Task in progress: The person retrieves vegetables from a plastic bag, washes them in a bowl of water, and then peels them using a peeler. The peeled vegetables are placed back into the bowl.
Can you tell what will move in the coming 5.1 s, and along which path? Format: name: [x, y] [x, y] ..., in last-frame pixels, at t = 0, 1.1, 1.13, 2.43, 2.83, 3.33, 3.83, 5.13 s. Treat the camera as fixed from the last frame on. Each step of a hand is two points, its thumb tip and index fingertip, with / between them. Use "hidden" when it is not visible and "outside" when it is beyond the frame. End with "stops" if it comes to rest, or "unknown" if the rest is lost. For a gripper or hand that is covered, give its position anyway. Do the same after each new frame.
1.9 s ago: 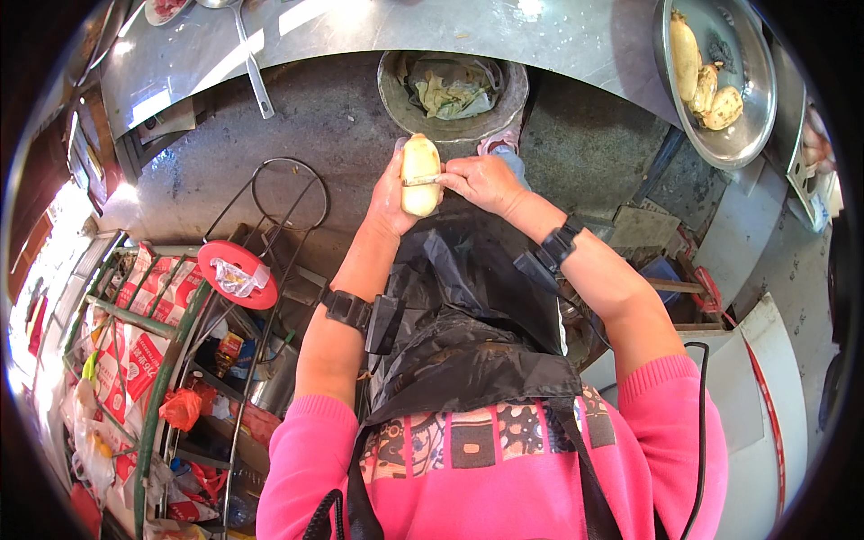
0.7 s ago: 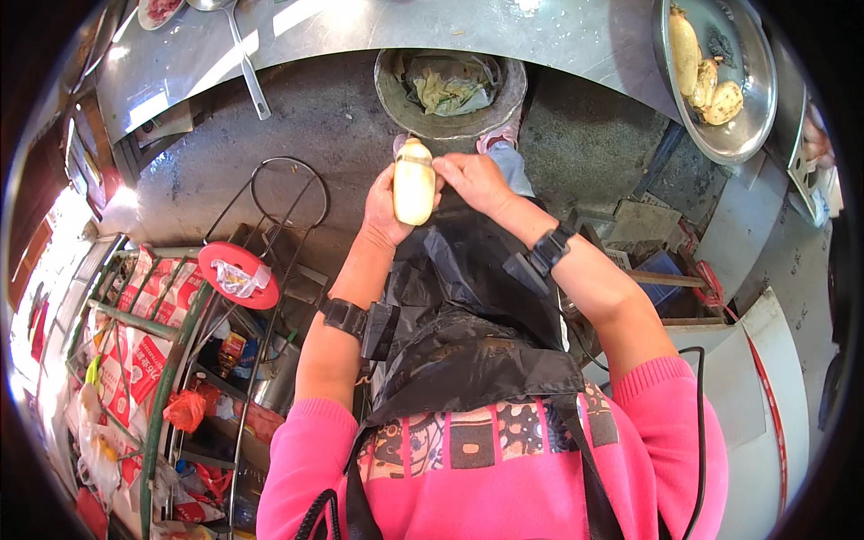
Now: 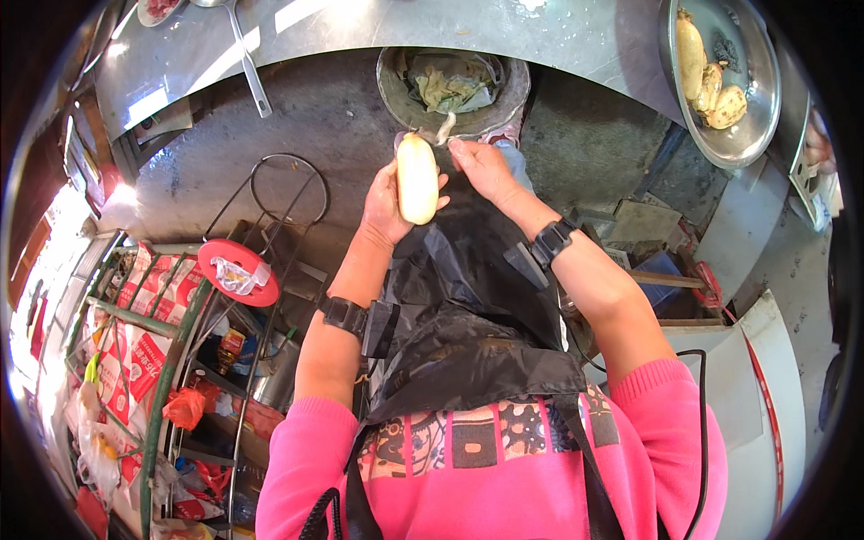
small pale lotus root: [417, 178] [415, 182] [418, 183] [408, 195] [406, 196] [412, 194] [414, 200] [413, 191]
metal vegetable peeler: [439, 139] [420, 186] [423, 178] [411, 171] [409, 173] [411, 168] [416, 174] [419, 163]
left hand: [396, 159]/[428, 154] [393, 164]/[419, 160] [396, 165]/[421, 162] [384, 176]/[413, 169] [390, 173]/[413, 170] [382, 171]/[417, 166] [390, 175]/[421, 173] [394, 171]/[427, 171]
right hand: [449, 145]/[450, 162] [434, 177]/[446, 180] [434, 174]/[448, 177] [423, 174]/[432, 180] [418, 171]/[429, 174] [424, 171]/[429, 179] [428, 173]/[434, 176] [430, 160]/[438, 169]

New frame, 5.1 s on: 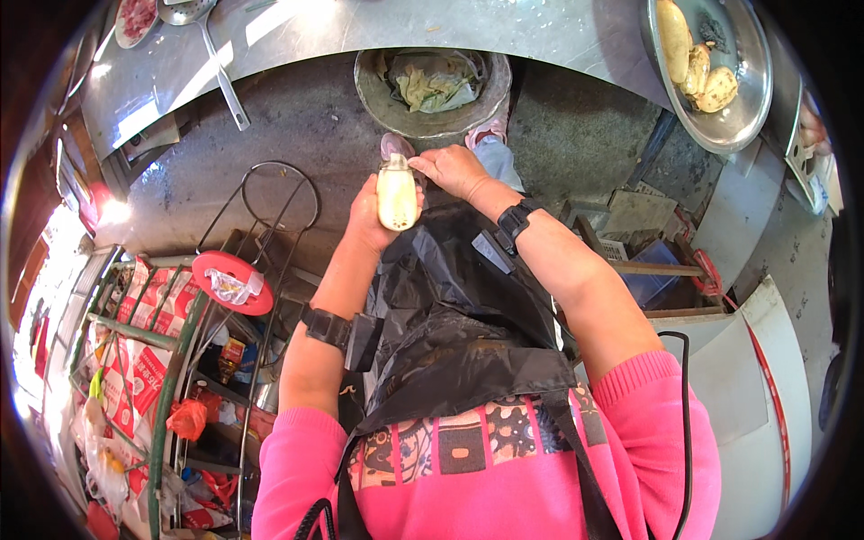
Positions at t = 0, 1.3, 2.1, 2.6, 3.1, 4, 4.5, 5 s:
small pale lotus root: [396, 194] [402, 186] [435, 129] outside outside stops
large lotus root with a knobby end: [674, 40] [674, 40] [674, 40] [674, 40] [679, 47] [619, 35] [409, 144] [378, 196]
metal vegetable peeler: [401, 165] [433, 151] [496, 118] [698, 101] [696, 76] [663, 88] [416, 163] [413, 127]
left hand: [376, 175]/[409, 173] [375, 162]/[412, 157] [421, 105]/[435, 100] outside [649, 29]/[669, 25] [610, 12]/[601, 22] [372, 130]/[410, 130] [346, 182]/[384, 186]
right hand: [411, 162]/[421, 170] [444, 158]/[446, 169] [512, 130]/[516, 144] [693, 115]/[684, 120] [691, 81]/[683, 83] [682, 117]/[656, 119] [433, 153]/[445, 165] [428, 121]/[443, 140]

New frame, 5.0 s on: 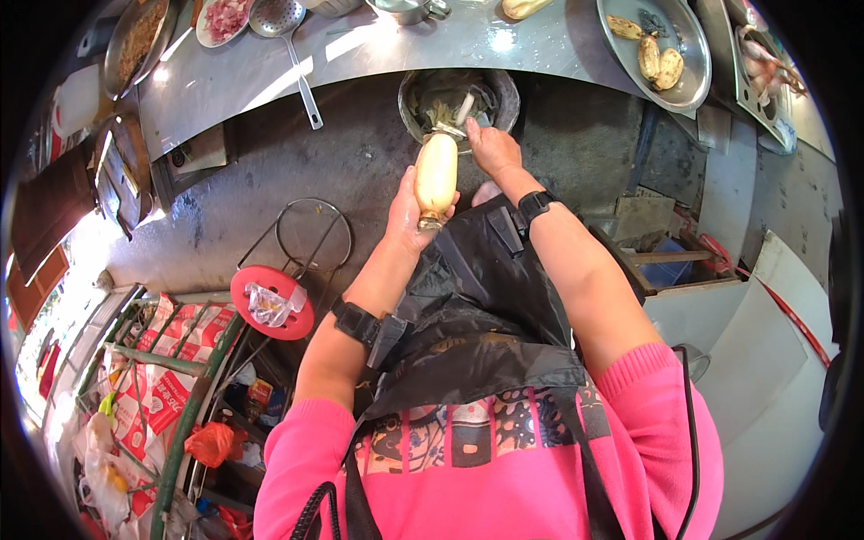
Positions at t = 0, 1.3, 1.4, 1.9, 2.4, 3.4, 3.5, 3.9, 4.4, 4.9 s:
large lotus root with a knobby end: [436, 177] [446, 164] [448, 164] [445, 172] [454, 178] [458, 184] [448, 176] [448, 170] [442, 181] [444, 182]
metal vegetable peeler: [455, 131] [455, 163] [454, 166] [455, 162] [465, 142] [469, 143] [463, 147] [463, 180] [459, 153] [452, 176]
left hand: [409, 167]/[439, 171] [421, 151]/[451, 152] [424, 152]/[451, 150] [429, 165]/[452, 156] [434, 165]/[466, 165] [436, 165]/[467, 165] [426, 161]/[457, 158] [422, 155]/[451, 152] [420, 164]/[447, 160] [422, 167]/[449, 166]
right hand: [469, 121]/[477, 143] [470, 146]/[475, 176] [465, 149]/[474, 178] [470, 148]/[475, 177] [473, 131]/[482, 154] [480, 130]/[491, 155] [476, 135]/[481, 163] [474, 158]/[478, 181] [469, 143]/[474, 170] [464, 153]/[474, 177]

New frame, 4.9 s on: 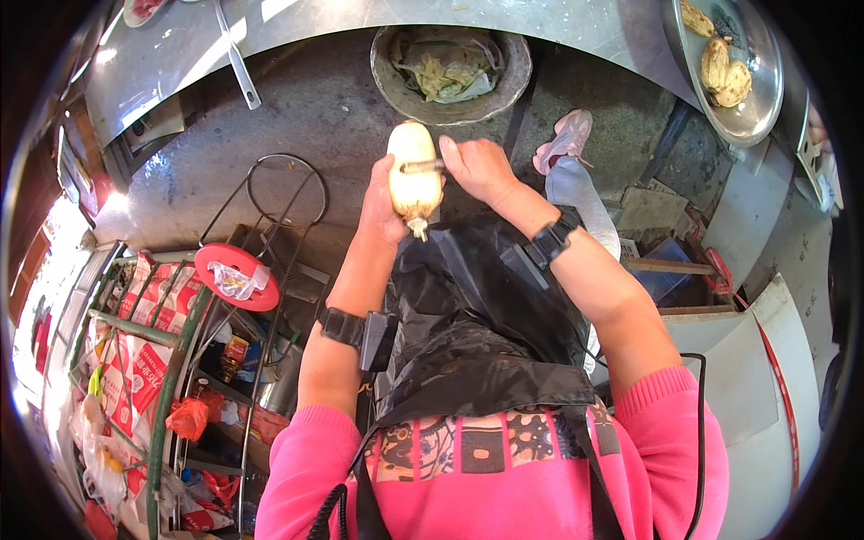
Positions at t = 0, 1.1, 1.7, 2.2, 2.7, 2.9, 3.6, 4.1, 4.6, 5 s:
large lotus root with a knobby end: [414, 174] [427, 188] [423, 175] [415, 173] [419, 177] [426, 189] [423, 179] [427, 191] [437, 200] [431, 185]
metal vegetable peeler: [427, 166] [429, 153] [435, 152] [424, 177] [429, 176] [440, 148] [434, 184] [443, 143] [449, 130] [438, 186]
left hand: [387, 154]/[425, 151] [401, 162]/[426, 160] [403, 157]/[430, 153] [391, 154]/[421, 151] [392, 157]/[420, 152] [403, 164]/[428, 165] [399, 153]/[431, 150] [406, 166]/[441, 163] [415, 177]/[449, 175] [403, 158]/[440, 154]
right hand: [444, 139]/[456, 165] [450, 132]/[460, 162] [456, 141]/[456, 176] [444, 152]/[454, 184] [449, 153]/[459, 181] [457, 130]/[463, 162] [455, 164]/[458, 192] [467, 133]/[462, 167] [469, 114]/[474, 145] [464, 163]/[471, 190]

